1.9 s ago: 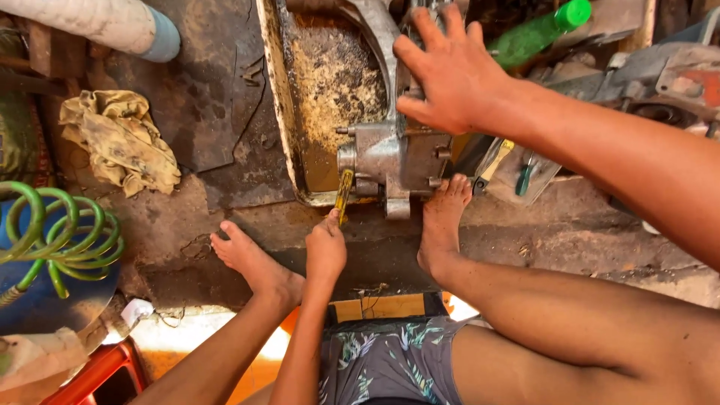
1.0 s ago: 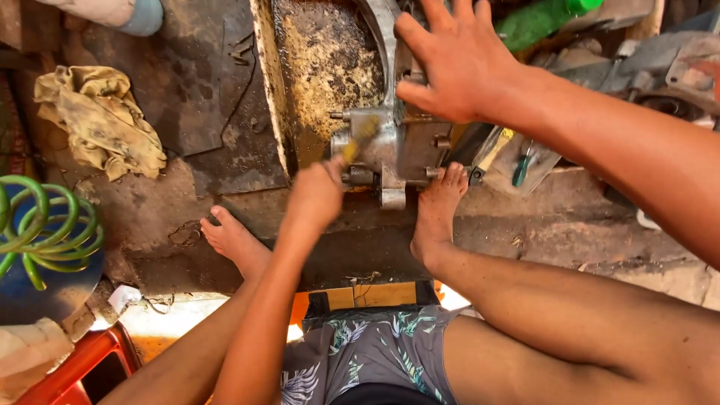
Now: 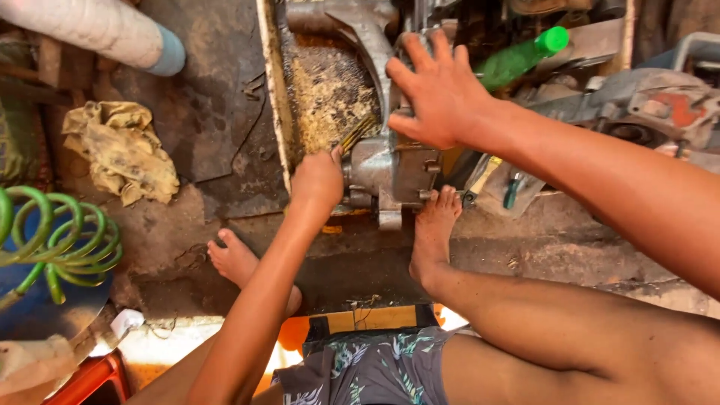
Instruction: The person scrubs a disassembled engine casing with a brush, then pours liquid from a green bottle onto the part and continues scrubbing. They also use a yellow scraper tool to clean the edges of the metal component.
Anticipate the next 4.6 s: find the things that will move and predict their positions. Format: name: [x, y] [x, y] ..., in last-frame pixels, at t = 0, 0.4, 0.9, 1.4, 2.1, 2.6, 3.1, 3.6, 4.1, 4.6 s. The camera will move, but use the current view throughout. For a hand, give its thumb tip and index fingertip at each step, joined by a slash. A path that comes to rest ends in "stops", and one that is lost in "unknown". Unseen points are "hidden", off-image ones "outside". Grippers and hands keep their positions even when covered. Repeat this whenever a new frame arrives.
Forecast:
yellow-handled wire brush: [335, 154] [343, 179] [338, 186] [324, 169] [354, 183] [369, 169] [354, 143] [367, 168] [373, 172] [354, 191]
left hand: [337, 150]/[327, 176] [344, 175]/[334, 199] [335, 182]/[325, 202] [333, 158]/[311, 183] [362, 184]/[341, 204] [377, 181]/[348, 195] [360, 156]/[349, 134] [380, 166]/[362, 137] [383, 166]/[373, 158] [361, 196]/[353, 197]
right hand: [397, 118]/[394, 62] [397, 117]/[394, 60] [395, 117]/[391, 61] [395, 112]/[392, 57] [395, 111]/[393, 52] [407, 110]/[403, 48] [400, 114]/[400, 53] stops

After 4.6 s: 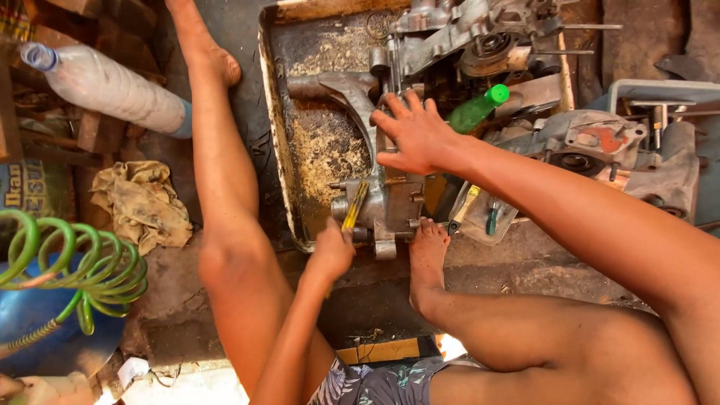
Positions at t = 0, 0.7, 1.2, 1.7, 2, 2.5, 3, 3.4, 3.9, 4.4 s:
yellow-handled wire brush: [347, 228] [349, 225] [369, 249] [367, 260] [362, 227] [370, 242] [364, 234] [330, 164] [350, 141] [370, 132]
left hand: [352, 231]/[347, 234] [351, 218]/[357, 230] [371, 243]/[370, 260] [369, 253]/[372, 275] [367, 217]/[371, 236] [374, 227]/[380, 254] [369, 223]/[377, 240] [331, 165]/[347, 159] [325, 182]/[327, 181] [333, 215]/[337, 216]
right hand: [378, 158]/[377, 116] [395, 156]/[385, 112] [390, 154]/[383, 108] [387, 156]/[380, 114] [386, 156]/[378, 110] [385, 157]/[376, 111] [384, 157]/[376, 112] [366, 164]/[374, 147] [366, 148]/[374, 140] [391, 139]/[382, 132]

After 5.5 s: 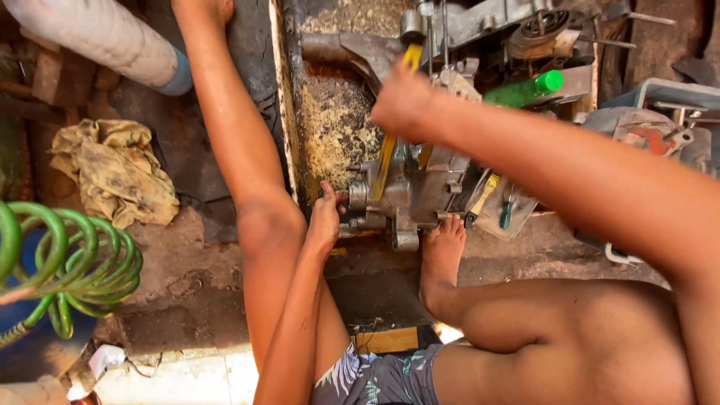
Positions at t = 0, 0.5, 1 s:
yellow-handled wire brush: [395, 121] [381, 122] [380, 165]
right hand: [404, 111]/[422, 117] [399, 111]/[407, 104] [390, 168]/[395, 164]

